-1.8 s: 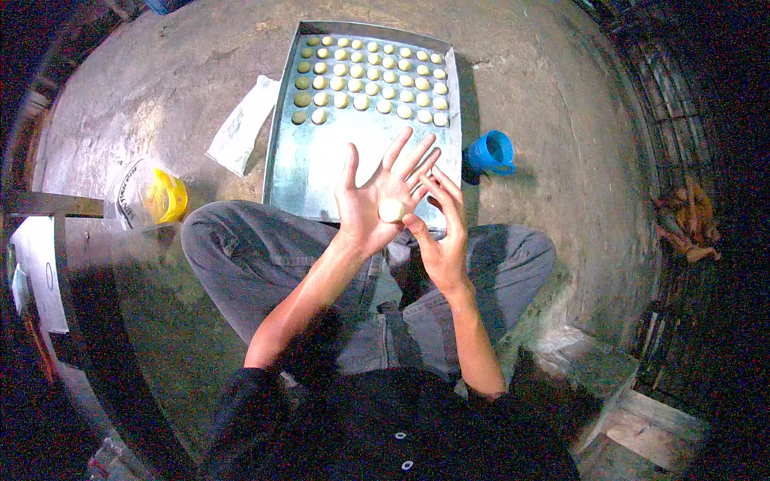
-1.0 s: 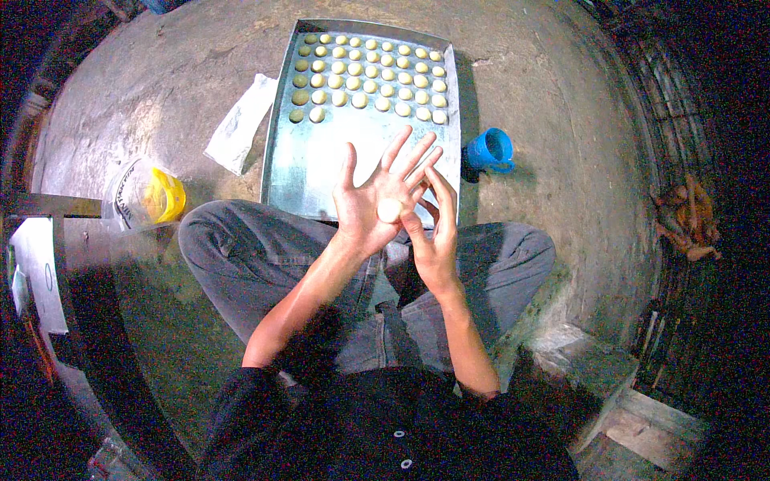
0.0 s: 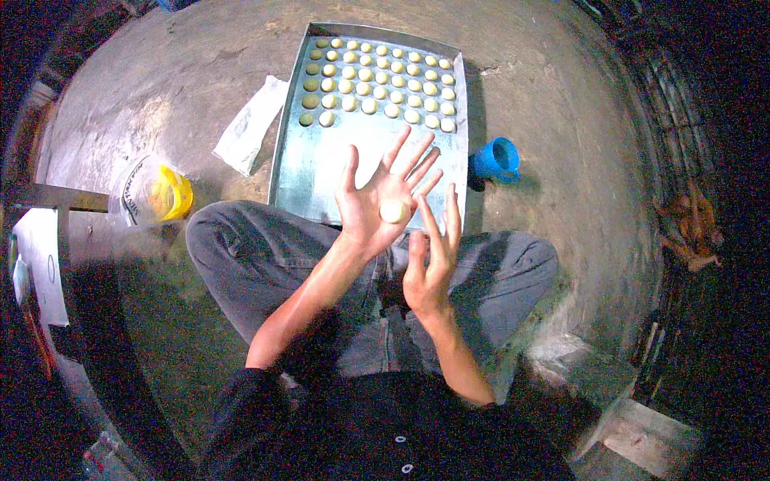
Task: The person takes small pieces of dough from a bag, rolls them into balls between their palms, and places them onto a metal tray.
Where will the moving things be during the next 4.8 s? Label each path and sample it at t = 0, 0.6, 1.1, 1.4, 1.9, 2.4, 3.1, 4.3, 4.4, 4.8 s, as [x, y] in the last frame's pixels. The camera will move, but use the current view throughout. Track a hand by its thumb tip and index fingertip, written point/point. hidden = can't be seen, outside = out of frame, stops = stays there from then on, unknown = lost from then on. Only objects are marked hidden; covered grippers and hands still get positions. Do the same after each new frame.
right hand: [414, 230]/[420, 195] [381, 252]/[418, 201] unknown

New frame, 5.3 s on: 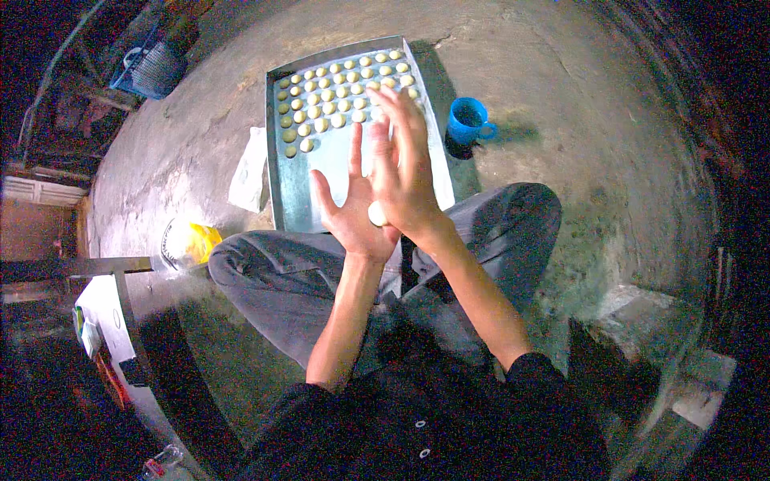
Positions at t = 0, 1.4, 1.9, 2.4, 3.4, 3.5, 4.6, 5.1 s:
small pale dough ball: [378, 214] hidden [374, 188] [327, 147] [333, 144] stops
left hand: [304, 178]/[357, 128] [385, 169]/[385, 167] [256, 128]/[247, 128] [250, 145]/[242, 149] [258, 141]/[249, 146] stops
right hand: [371, 132]/[374, 95] [396, 211]/[380, 209] [369, 191]/[370, 182] [334, 160]/[333, 137] [330, 150]/[334, 126] [331, 150]/[337, 125] [331, 152]/[343, 122] [342, 158]/[345, 135]

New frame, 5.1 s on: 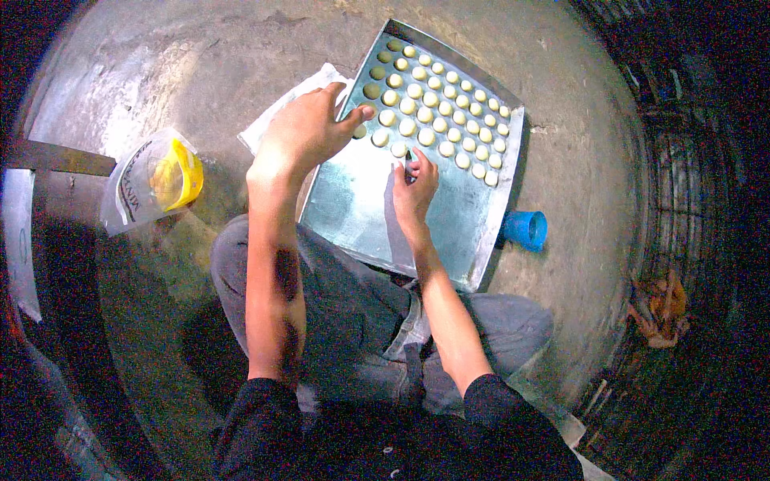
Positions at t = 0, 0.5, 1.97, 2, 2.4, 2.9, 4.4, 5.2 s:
right hand: [396, 167]/[417, 148] [389, 159]/[420, 140] [391, 158]/[425, 142] [391, 159]/[425, 142] [393, 162]/[426, 141] [389, 156]/[425, 139] [404, 156]/[425, 129] [401, 160]/[420, 133]

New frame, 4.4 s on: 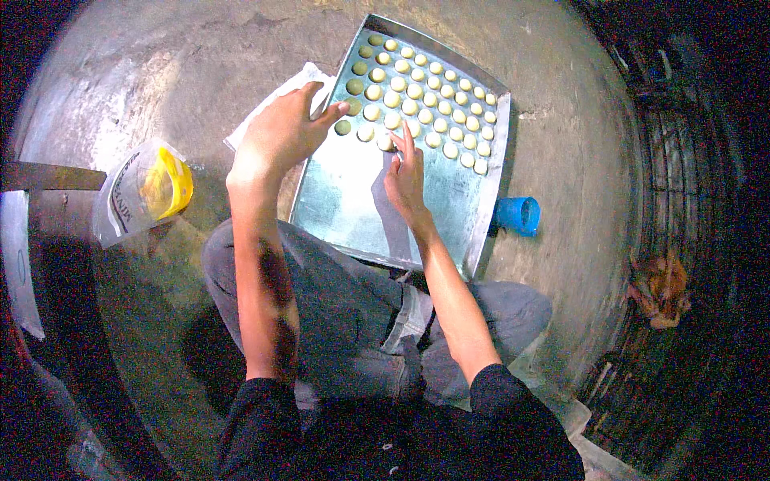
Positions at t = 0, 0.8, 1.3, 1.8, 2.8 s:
right hand: [390, 149]/[411, 121] [388, 153]/[406, 125] [391, 163]/[398, 128] [388, 164]/[401, 132] [360, 165]/[395, 138]

